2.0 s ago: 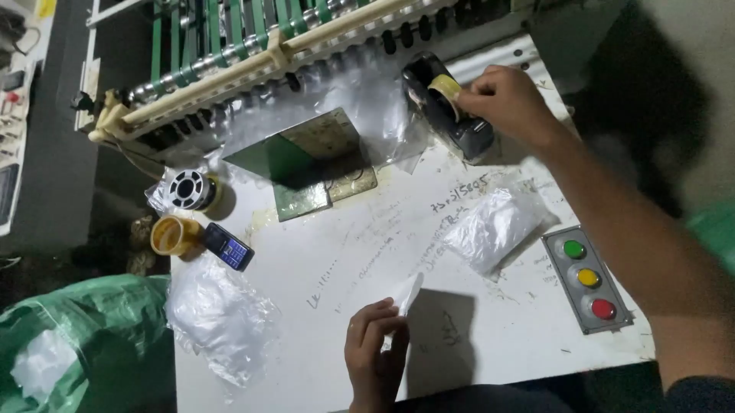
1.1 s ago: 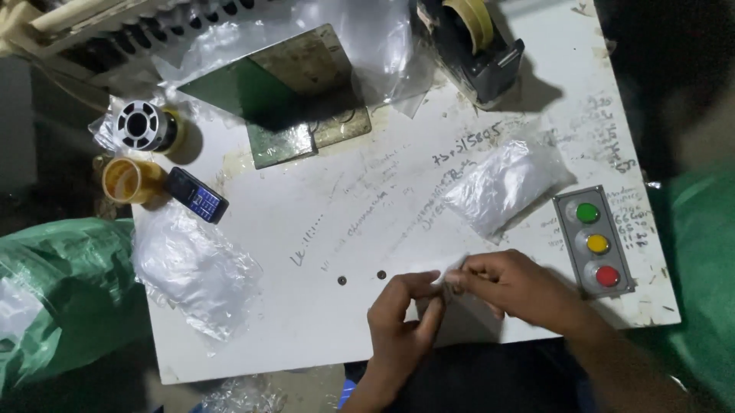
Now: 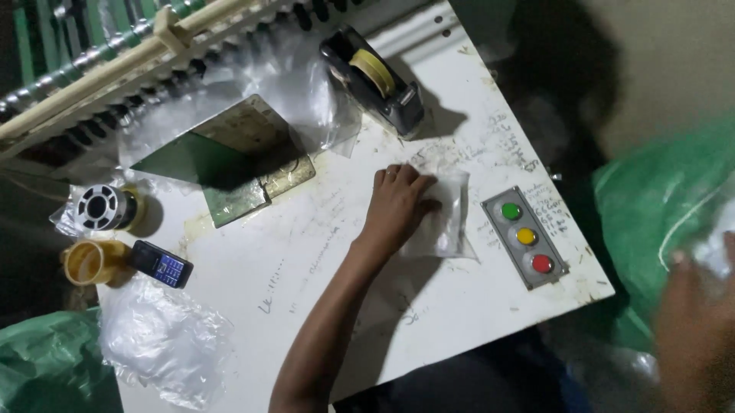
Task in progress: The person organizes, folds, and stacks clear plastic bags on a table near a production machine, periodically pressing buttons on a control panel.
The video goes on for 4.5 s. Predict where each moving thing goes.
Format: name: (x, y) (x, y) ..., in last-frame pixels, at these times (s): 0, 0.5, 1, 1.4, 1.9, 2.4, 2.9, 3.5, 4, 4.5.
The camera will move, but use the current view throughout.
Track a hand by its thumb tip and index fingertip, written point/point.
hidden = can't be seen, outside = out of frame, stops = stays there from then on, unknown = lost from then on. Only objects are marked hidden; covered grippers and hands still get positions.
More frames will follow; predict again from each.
small packet of folded plastic bags: (436, 215) (416, 258) (420, 323) (414, 327) (378, 311) (357, 292) (362, 279) (399, 230) stops
stack of clear plastic bags: hidden hidden hidden hidden hidden hidden hidden (287, 108) (296, 80) (389, 159)
stack of clear plastic bags: hidden hidden hidden hidden hidden hidden hidden (158, 133) (158, 130) (213, 238)
left hand: (437, 208)/(434, 184) (404, 261)/(401, 254) (408, 313)/(400, 304) (401, 310)/(392, 302) (360, 315)/(352, 318) (356, 313)/(352, 322) (384, 287)/(382, 295) (243, 223)/(251, 221) (125, 156)/(152, 175) (207, 250)/(199, 233)
right hand: (671, 256)/(695, 250) (423, 316)/(423, 268) (429, 312)/(423, 291) (418, 311)/(418, 300) (419, 224)/(415, 206) (424, 119)/(438, 136) (395, 266)/(409, 290) (384, 207)/(392, 176) (291, 97)/(309, 92) (402, 182)/(423, 145)

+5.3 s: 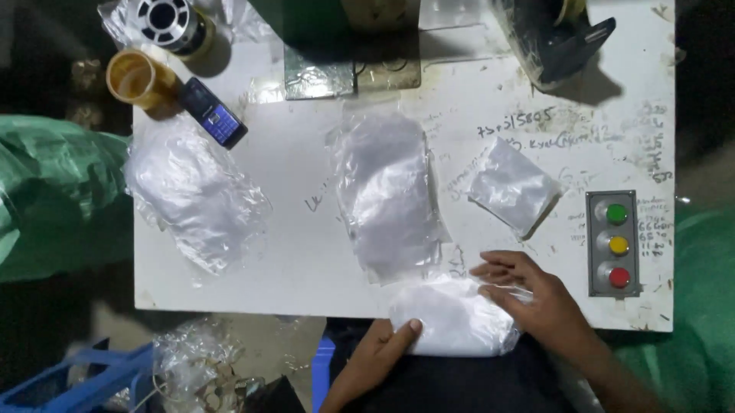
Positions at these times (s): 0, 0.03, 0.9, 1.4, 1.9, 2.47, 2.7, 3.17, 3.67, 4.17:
stack of clear plastic bags: (455, 318) (451, 315) (496, 242) (483, 213) (493, 222) (478, 241) (450, 258) (492, 230) (539, 216) (525, 240)
single clear plastic wrapper bag: hidden hidden hidden (189, 188) (226, 199) (408, 246) (442, 258) (481, 228) (525, 217) (513, 242)
right hand: (477, 306)/(472, 270) (478, 302)/(475, 258) (477, 258)/(475, 249) (482, 223)/(489, 206) (487, 238)/(493, 225) (468, 263)/(473, 248) (478, 274)/(457, 234) (518, 260)/(490, 236) (549, 238)/(546, 221) (519, 243)/(529, 213)

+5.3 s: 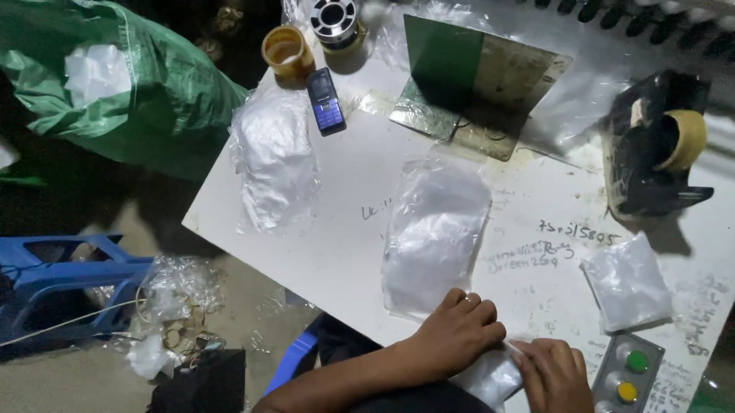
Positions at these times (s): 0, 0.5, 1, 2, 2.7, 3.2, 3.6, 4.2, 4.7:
stack of clear plastic bags: (491, 373) (491, 372) (496, 381) (504, 294) (534, 380) hidden hidden hidden hidden
stack of clear plastic bags: (434, 239) (434, 239) (434, 239) (434, 239) (434, 239) (434, 239) (443, 236) (484, 366) (475, 348)
single clear plastic wrapper bag: (491, 373) (491, 372) (496, 381) (504, 294) (534, 380) hidden hidden hidden hidden
left hand: (501, 337)/(493, 331) (495, 332)/(490, 331) (502, 357)/(497, 351) (490, 307)/(479, 307) (527, 347)/(522, 340) (472, 306)/(462, 302) (417, 220)/(382, 194) (420, 348)/(433, 348) (398, 286)/(393, 280)
right hand: (520, 360)/(516, 344) (519, 359)/(517, 341) (543, 355)/(544, 329) (693, 233)/(690, 254) (560, 344)/(568, 323) unknown

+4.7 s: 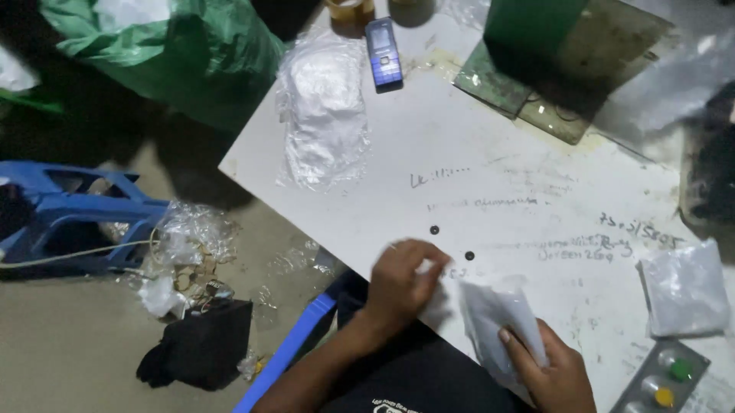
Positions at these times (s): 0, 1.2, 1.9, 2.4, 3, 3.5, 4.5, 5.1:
stack of clear plastic bags: (503, 327) (450, 279) (406, 224) (437, 219) (507, 288) (641, 250) (551, 310) (541, 287)
single clear plastic wrapper bag: hidden hidden (311, 113) (312, 123) (331, 133) (332, 147) (336, 161) (328, 129)
left hand: (446, 259)/(441, 253) (446, 256)/(457, 226) (328, 143)/(329, 157) (338, 150)/(325, 154) (334, 149)/(325, 156) (334, 157)/(331, 158) (333, 164)/(329, 163) (334, 155)/(325, 150)
right hand: (498, 347)/(495, 331) (464, 288)/(468, 262) (464, 247)/(437, 206) (477, 235)/(476, 215) (512, 276)/(499, 254) (638, 245)/(630, 224) (561, 323)/(554, 300) (536, 291)/(555, 268)

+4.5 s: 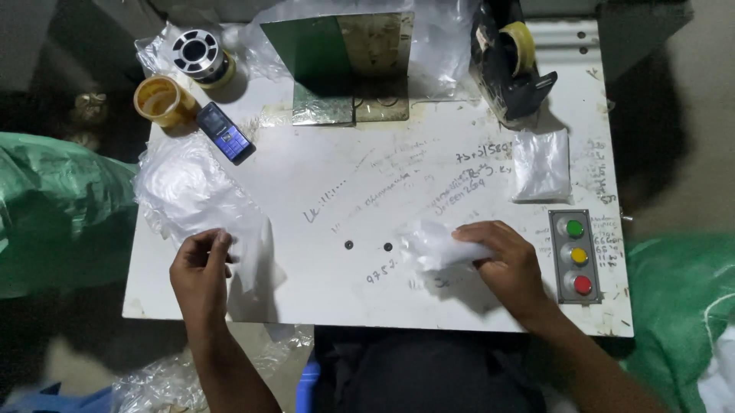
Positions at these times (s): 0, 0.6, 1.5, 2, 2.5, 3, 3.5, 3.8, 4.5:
stack of clear plastic bags: (442, 247) (425, 237) (431, 266) (440, 263) (429, 267) (467, 246) (448, 245) (407, 266) (421, 252)
single clear plastic wrapper bag: (227, 229) (193, 206) (355, 194) (355, 194) (355, 194) (362, 199) (420, 260) (405, 268) (425, 248)
left hand: (225, 233)/(221, 235) (211, 224)/(200, 224) (426, 241)/(429, 225) (436, 251)/(434, 237) (425, 242)/(432, 218) (348, 216)/(344, 220) (381, 229)/(386, 241) (396, 245)/(396, 240) (439, 243)/(432, 236)
right hand: (476, 254)/(458, 239) (447, 240)/(450, 215) (432, 277)/(437, 240) (448, 251)/(443, 239) (423, 280)/(422, 251) (461, 245)/(464, 229) (440, 258)/(443, 244) (429, 279)/(422, 257) (435, 248)/(437, 227)

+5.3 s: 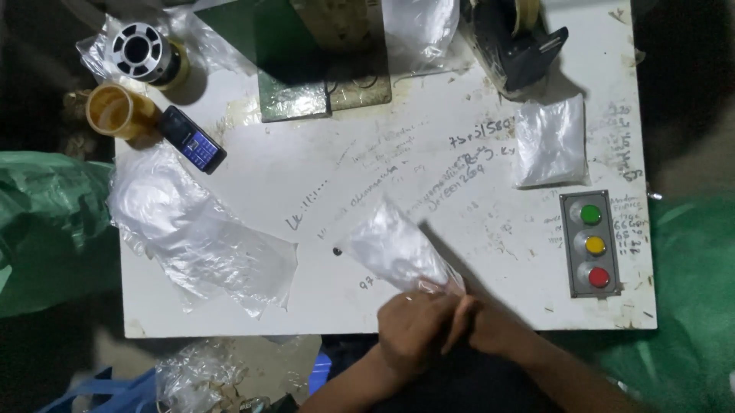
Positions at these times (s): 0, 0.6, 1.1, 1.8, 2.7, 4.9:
stack of clear plastic bags: (400, 252) (433, 242) (419, 245) (482, 219) (482, 219) hidden
single clear plastic wrapper bag: (400, 252) (433, 242) (419, 245) (482, 219) (482, 219) hidden
stack of clear plastic bags: (420, 34) (420, 34) (420, 34) (420, 34) (548, 106) (449, 231)
stack of clear plastic bags: hidden hidden hidden outside (348, 191) (323, 184)
left hand: (461, 289)/(452, 289) (432, 264)/(424, 233) (448, 267)/(436, 224) (185, 21)/(230, 67) (320, 161)/(317, 131) (266, 278)/(258, 283)
right hand: (441, 294)/(426, 279) (476, 226)/(462, 232) (445, 236)/(456, 216) (460, 33)/(467, 32) (533, 130)/(556, 101) (437, 251)/(456, 217)

